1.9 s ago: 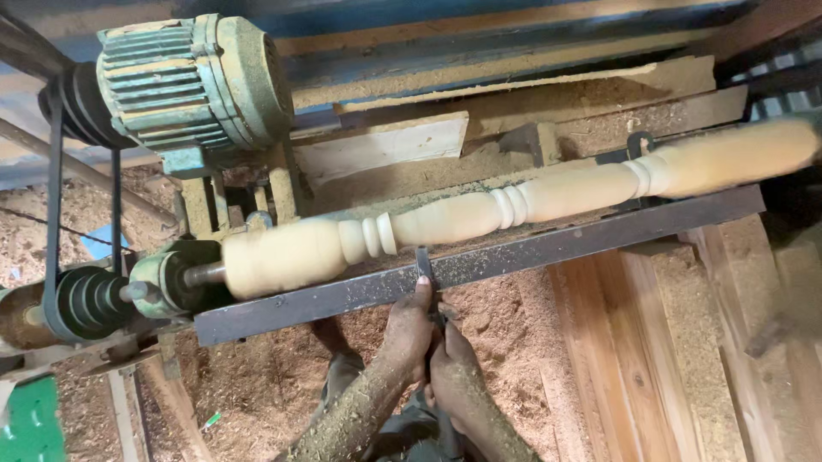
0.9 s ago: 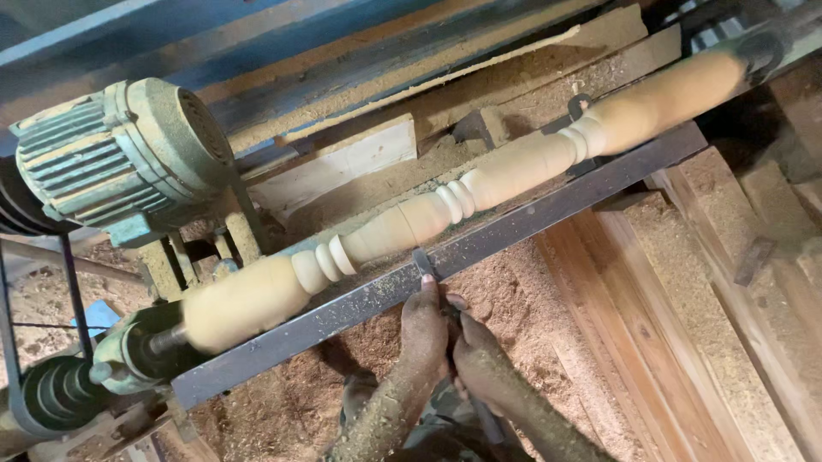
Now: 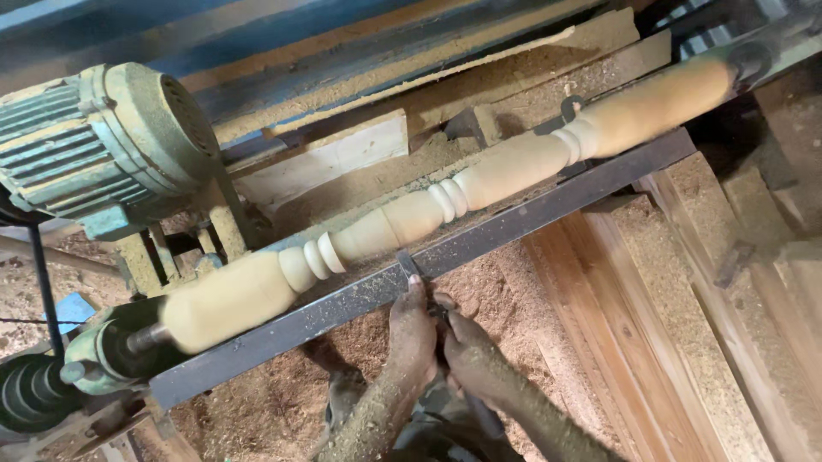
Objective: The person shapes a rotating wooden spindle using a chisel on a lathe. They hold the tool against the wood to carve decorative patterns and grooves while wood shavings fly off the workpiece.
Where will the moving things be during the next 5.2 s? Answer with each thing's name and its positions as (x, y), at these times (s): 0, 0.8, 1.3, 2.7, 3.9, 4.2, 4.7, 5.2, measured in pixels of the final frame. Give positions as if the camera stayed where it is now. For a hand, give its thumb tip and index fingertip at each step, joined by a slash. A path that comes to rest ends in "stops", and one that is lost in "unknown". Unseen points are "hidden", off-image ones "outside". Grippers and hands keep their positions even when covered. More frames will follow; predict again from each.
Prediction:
metal turning chisel: (439, 321) (423, 322) (408, 329) (457, 352) (580, 249) (593, 245) (564, 259) (580, 253)
left hand: (412, 283)/(438, 294) (397, 286)/(423, 293) (393, 293)/(418, 307) (409, 302)/(446, 322) (555, 214)/(570, 225) (554, 212)/(571, 217) (548, 217)/(571, 229) (556, 210)/(577, 222)
right hand: (442, 330)/(429, 332) (426, 334)/(415, 326) (398, 361)/(401, 342) (462, 385)/(471, 369) (585, 252)/(561, 256) (595, 246)/(582, 258) (563, 256)/(545, 275) (574, 259)/(563, 273)

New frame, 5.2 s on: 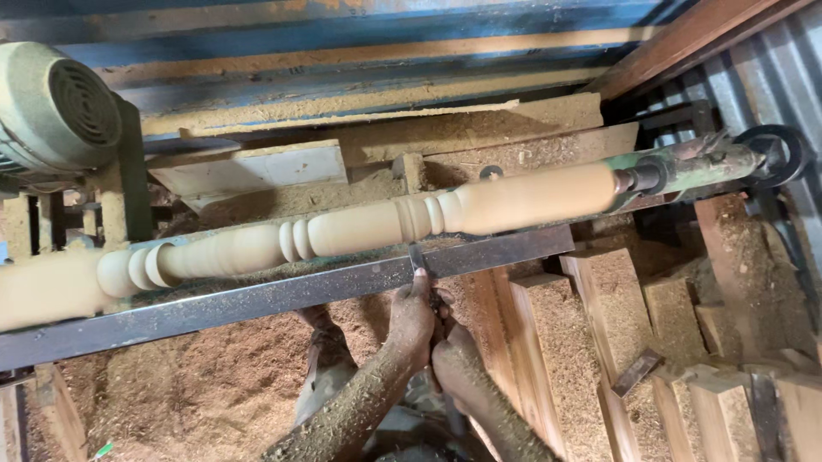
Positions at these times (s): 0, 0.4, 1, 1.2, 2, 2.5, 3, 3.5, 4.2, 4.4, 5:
metal turning chisel: (435, 321) (456, 316) (428, 325) (422, 324) (452, 321) (455, 316) (433, 324) (428, 323) (435, 321) (448, 318) (366, 332)
left hand: (418, 272)/(438, 289) (420, 269)/(439, 279) (417, 273)/(437, 285) (420, 274)/(436, 291) (425, 263)/(442, 283) (422, 269)/(440, 280) (411, 272)/(431, 283) (411, 272)/(433, 282) (419, 268)/(438, 281) (422, 262)/(443, 273) (370, 346)/(372, 328)
right hand: (432, 326)/(420, 337) (454, 313)/(447, 333) (425, 323)/(411, 327) (421, 318)/(412, 311) (449, 313)/(436, 317) (451, 302)/(448, 330) (436, 324)/(423, 339) (431, 319)/(411, 345) (431, 310)/(418, 326) (443, 310)/(436, 330) (580, 272)/(574, 280)

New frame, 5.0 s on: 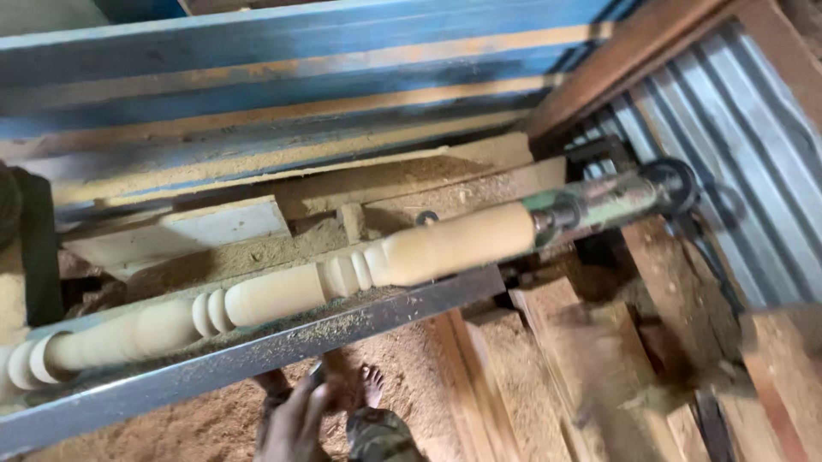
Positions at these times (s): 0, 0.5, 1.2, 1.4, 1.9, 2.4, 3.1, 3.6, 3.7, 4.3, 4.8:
metal turning chisel: (315, 377) (325, 427) (323, 435) (306, 404) (375, 367) (385, 360) (385, 361) (385, 360) (386, 359) (388, 358) (399, 357)
left hand: (317, 393)/(323, 372) (327, 440)/(335, 426) (319, 450)/(322, 441) (298, 422)/(311, 402) (371, 319)/(390, 333) (379, 312)/(394, 333) (378, 310)/(394, 332) (378, 309)/(394, 331) stops
right hand: (539, 318)/(535, 326) (581, 269)/(589, 267) (373, 358)/(403, 314) (343, 375)/(337, 351) (372, 385)/(357, 404) (379, 382)/(367, 382) (382, 380)/(372, 379) (382, 379)/(369, 381) (381, 379)/(369, 380) (388, 390)/(392, 382) (401, 386)/(394, 403)

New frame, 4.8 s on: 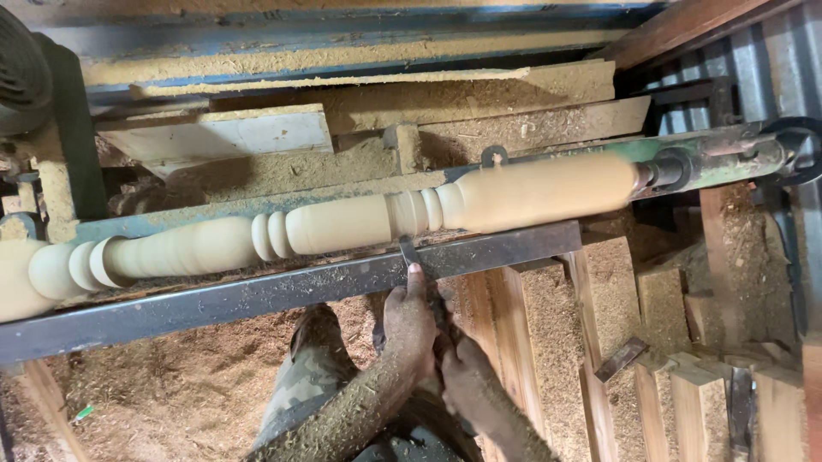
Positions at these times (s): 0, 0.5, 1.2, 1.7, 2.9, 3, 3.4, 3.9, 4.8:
metal turning chisel: (439, 318) (425, 323) (425, 319) (438, 317) (435, 321) (434, 322) (419, 327) (425, 324) (437, 320)
left hand: (413, 268)/(433, 287) (416, 270)/(434, 292) (409, 268)/(432, 291) (412, 265)/(435, 288) (398, 270)/(424, 286) (396, 271)/(422, 286) (402, 275)/(427, 295) (398, 274)/(425, 290) (406, 272)/(435, 282)
right hand: (440, 346)/(431, 361) (417, 342)/(402, 344) (420, 333)/(405, 335) (438, 341)/(426, 335) (435, 332)/(423, 339) (435, 333)/(422, 347) (419, 347)/(407, 359) (429, 347)/(418, 364) (438, 341)/(425, 358)

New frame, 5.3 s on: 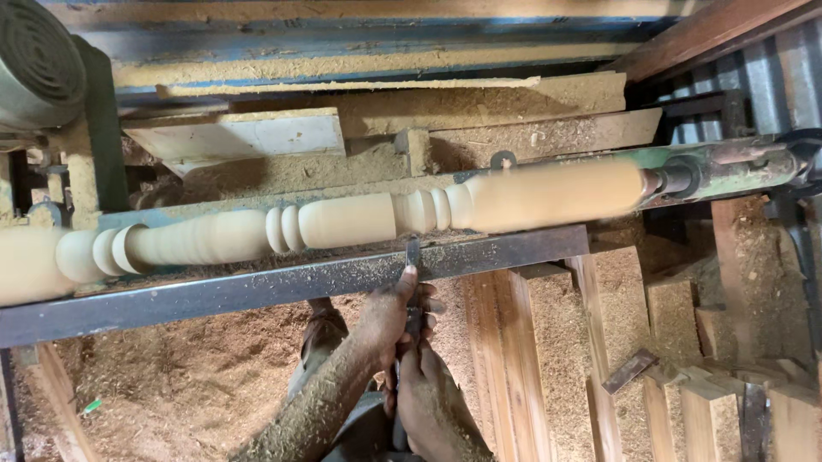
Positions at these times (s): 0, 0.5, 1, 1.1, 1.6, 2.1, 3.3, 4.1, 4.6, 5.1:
metal turning chisel: (412, 323) (422, 319) (424, 315) (425, 315) (432, 311) (443, 306) (436, 312) (422, 316) (436, 311) (448, 316)
left hand: (406, 271)/(432, 293) (417, 272)/(433, 290) (416, 269)/(433, 286) (416, 267)/(433, 285) (417, 264)/(435, 283) (420, 259)/(437, 283) (414, 265)/(439, 282) stops
right hand: (413, 336)/(391, 359) (417, 335)/(400, 343) (423, 329)/(401, 345) (424, 333)/(406, 346) (430, 327)/(429, 314) (450, 329)/(438, 320) (436, 326)/(428, 322) (416, 333)/(401, 340) (437, 330)/(421, 338) (451, 324)/(440, 347)

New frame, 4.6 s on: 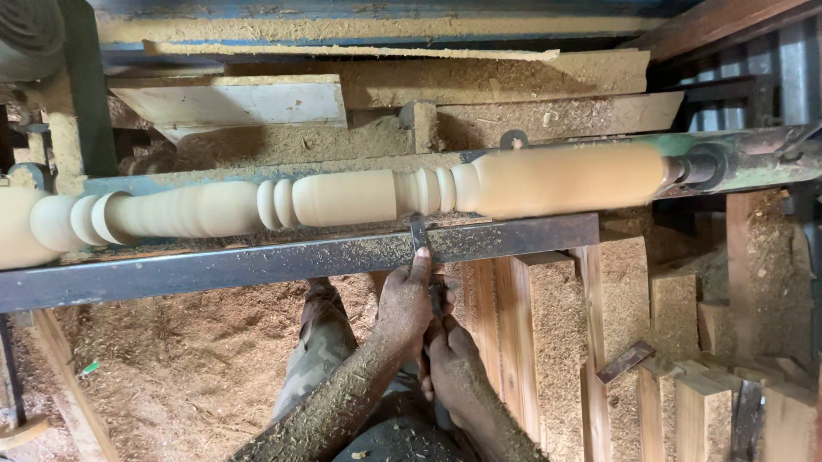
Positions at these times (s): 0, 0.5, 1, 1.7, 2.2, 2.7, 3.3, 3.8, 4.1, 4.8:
metal turning chisel: (435, 303) (447, 309) (427, 310) (409, 315) (400, 318) (429, 316) (396, 322) (432, 313) (409, 316) (421, 317)
left hand: (422, 251)/(444, 274) (416, 254)/(440, 271) (412, 260)/(435, 277) (400, 266)/(429, 287) (385, 264)/(417, 279) (408, 263)/(434, 274) (397, 268)/(422, 289) (406, 260)/(432, 273) stops
right hand: (435, 322)/(418, 330) (450, 316)/(438, 339) (427, 322)/(413, 345) (407, 333)/(386, 349) (405, 331)/(387, 349) (436, 331)/(418, 344) (387, 341)/(374, 346) (434, 328)/(420, 353) (399, 331)/(384, 354) (422, 328)/(407, 355)

